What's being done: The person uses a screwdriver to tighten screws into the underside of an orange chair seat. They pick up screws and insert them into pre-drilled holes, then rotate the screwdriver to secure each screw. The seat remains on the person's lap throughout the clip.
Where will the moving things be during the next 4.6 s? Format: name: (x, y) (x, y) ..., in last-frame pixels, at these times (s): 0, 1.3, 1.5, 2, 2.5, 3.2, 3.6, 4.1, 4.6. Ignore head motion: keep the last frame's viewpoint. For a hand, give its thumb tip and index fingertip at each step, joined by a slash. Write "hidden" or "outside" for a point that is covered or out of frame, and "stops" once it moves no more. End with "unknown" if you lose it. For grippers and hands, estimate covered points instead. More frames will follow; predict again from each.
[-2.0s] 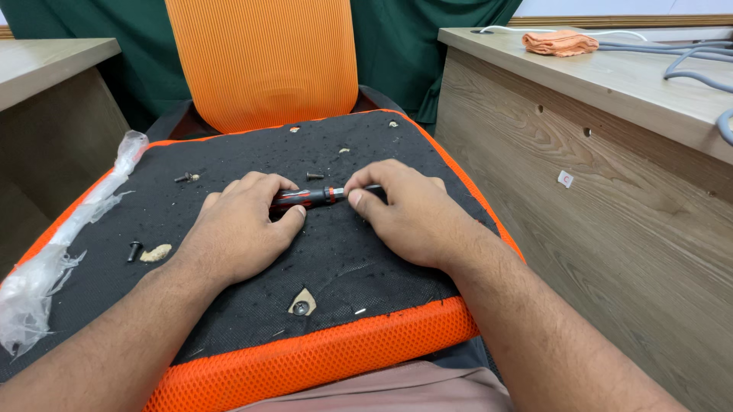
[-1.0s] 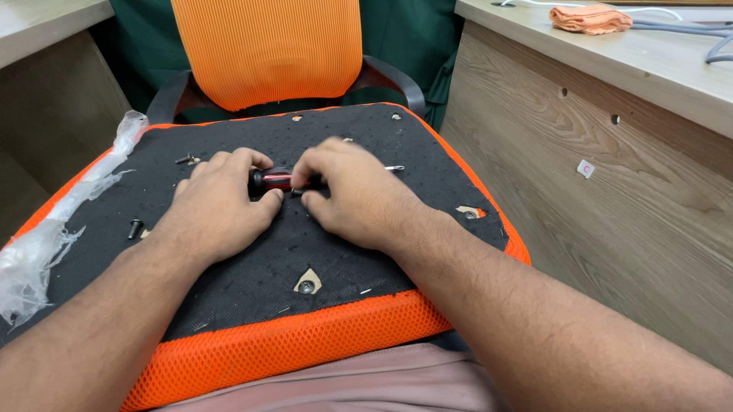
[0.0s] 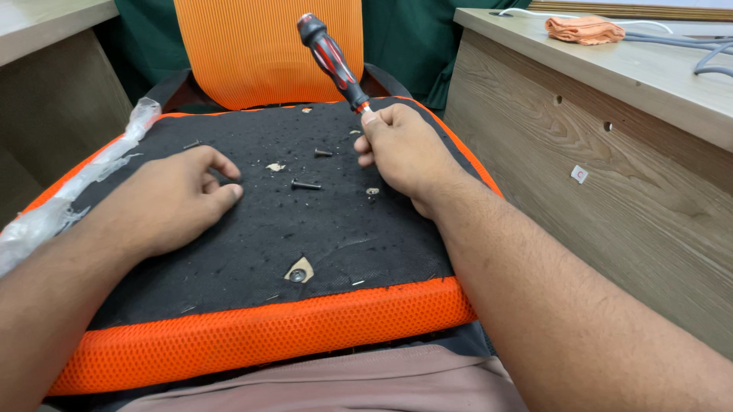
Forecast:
red and black screwdriver: (340, 74) (303, 122) (285, 120) (242, 135) (202, 148) (240, 67) (177, 79) (146, 101) (120, 101)
long black screw: (305, 184) hidden hidden (159, 221) (121, 219) (149, 203) hidden hidden hidden
left hand: (236, 195)/(227, 181) (278, 195)/(260, 192) (237, 214)/(221, 208) (159, 202)/(156, 209) (132, 232)/(137, 221) (168, 215)/(139, 209) (172, 219)/(152, 217) (172, 214)/(144, 219) (171, 212)/(144, 219)
right hand: (367, 116)/(364, 137) (342, 152)/(348, 154) (327, 151)/(332, 152) (290, 158)/(297, 163) (257, 167)/(265, 169) (222, 84)/(213, 93) (165, 101)/(156, 104) (150, 152)/(145, 146) (126, 161)/(146, 158)

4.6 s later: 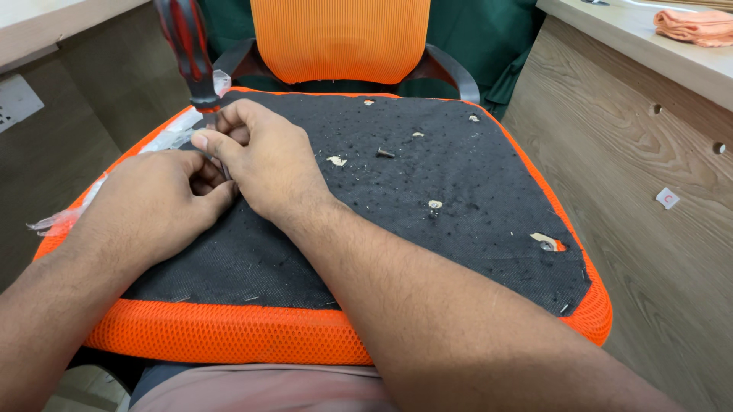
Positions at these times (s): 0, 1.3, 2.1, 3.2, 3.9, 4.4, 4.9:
red and black screwdriver: (199, 78) (214, 77) (226, 70) (210, 74) (242, 79) (260, 84) (248, 82)
left hand: (232, 191)/(207, 195) (216, 181)/(209, 181) (210, 177)/(208, 175) (213, 175)/(207, 177) (212, 180)/(205, 184) (214, 181)/(207, 189) (212, 181)/(205, 182)
right hand: (199, 138)/(216, 136) (208, 140)/(216, 159) (205, 133)/(216, 136) (207, 147)/(218, 154) (206, 159)/(226, 150) (219, 155)/(238, 163) (215, 162)/(225, 140)

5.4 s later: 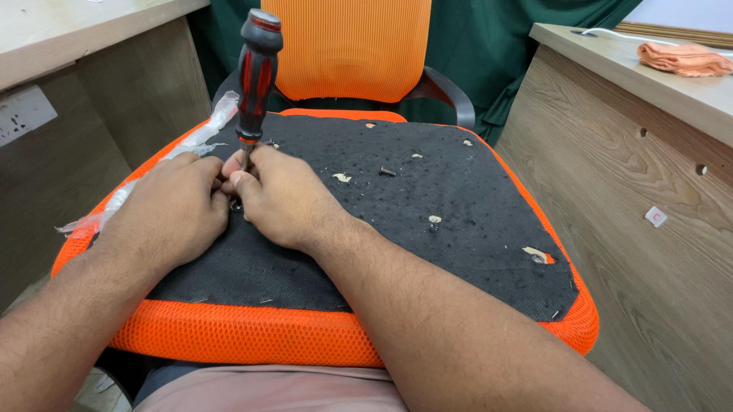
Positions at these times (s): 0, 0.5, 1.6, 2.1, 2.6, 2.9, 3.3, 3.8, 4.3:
red and black screwdriver: (254, 97) (247, 98) (501, 103) (515, 106) (518, 109) (500, 80) (444, 86) (438, 85) (437, 92)
long black screw: hidden hidden hidden (413, 191) (403, 197) (410, 198) (411, 197) (413, 195) (406, 205)
left hand: (220, 192)/(218, 190) (226, 191)/(225, 167) (405, 214)/(401, 209) (422, 206)/(421, 188) (410, 210)/(395, 194) (416, 212)/(409, 198) (415, 209)/(407, 206) (414, 209)/(404, 210) (399, 212)/(393, 202)
right hand: (232, 168)/(228, 173) (229, 180)/(250, 185) (430, 148)/(422, 167) (438, 136)/(425, 160) (440, 135)/(426, 155) (438, 125)/(430, 148) (408, 146)/(418, 170) (407, 151)/(404, 163) (401, 160)/(416, 167)

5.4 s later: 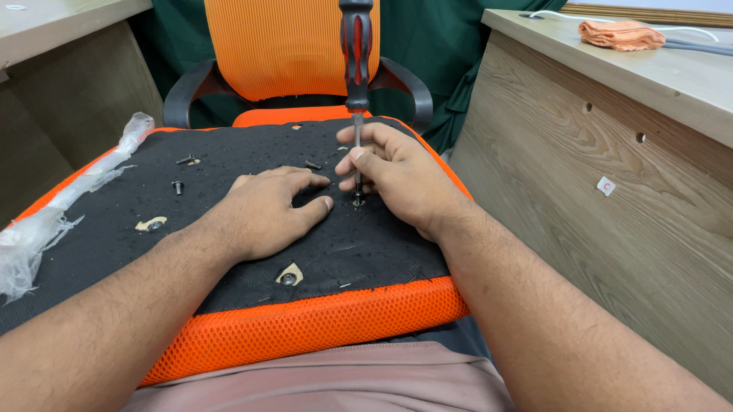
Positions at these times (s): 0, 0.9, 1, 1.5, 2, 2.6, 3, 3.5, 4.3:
red and black screwdriver: (356, 80) (375, 82) (379, 83) (367, 85) (374, 83) (357, 83) (361, 84) (367, 86) (376, 87)
right hand: (355, 149)/(341, 140) (364, 153)/(360, 146) (360, 153)/(362, 148) (354, 149)/(346, 140) (362, 155)/(356, 139) (351, 161)/(346, 148) (357, 157)/(348, 141) (356, 155)/(345, 147) (358, 156)/(350, 148)

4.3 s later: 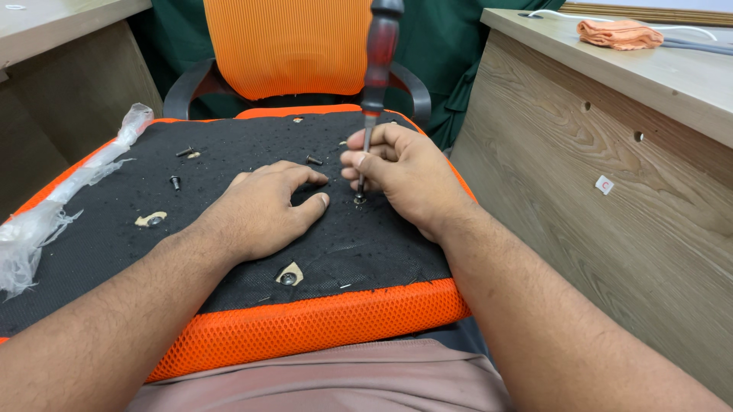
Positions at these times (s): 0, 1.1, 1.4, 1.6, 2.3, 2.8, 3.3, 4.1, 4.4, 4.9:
red and black screwdriver: (376, 85) (395, 91) (386, 87) (369, 85) (375, 86) (359, 91) (358, 91) (366, 90) (363, 90) (362, 95)
right hand: (357, 153)/(349, 146) (366, 152)/(351, 141) (364, 145)/(354, 146) (354, 154)/(355, 153) (358, 154)/(366, 148) (350, 165)/(349, 156) (355, 165)/(344, 149) (358, 163)/(352, 153) (358, 159)/(350, 151) (349, 163)/(357, 158)

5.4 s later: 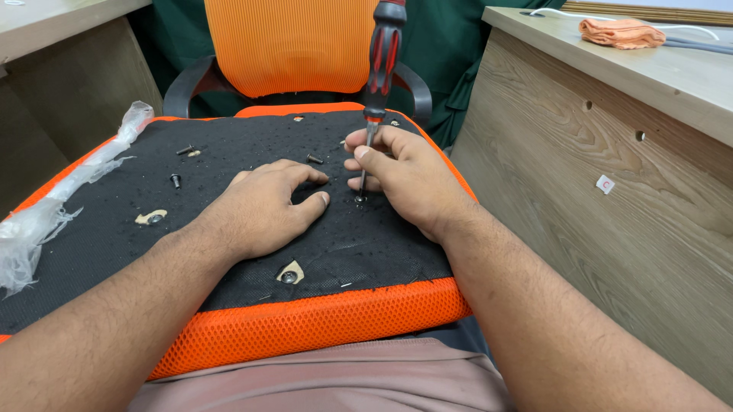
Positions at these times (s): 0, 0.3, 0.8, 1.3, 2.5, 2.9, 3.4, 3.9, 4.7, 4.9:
right hand: (359, 146)/(350, 144) (353, 154)/(351, 149) (354, 157)/(350, 151) (354, 157)/(352, 151) (362, 112)/(359, 112) (371, 108)/(366, 82) (361, 112)/(362, 111) (373, 112)/(362, 112) (368, 114)/(364, 123) (375, 108)/(363, 114)

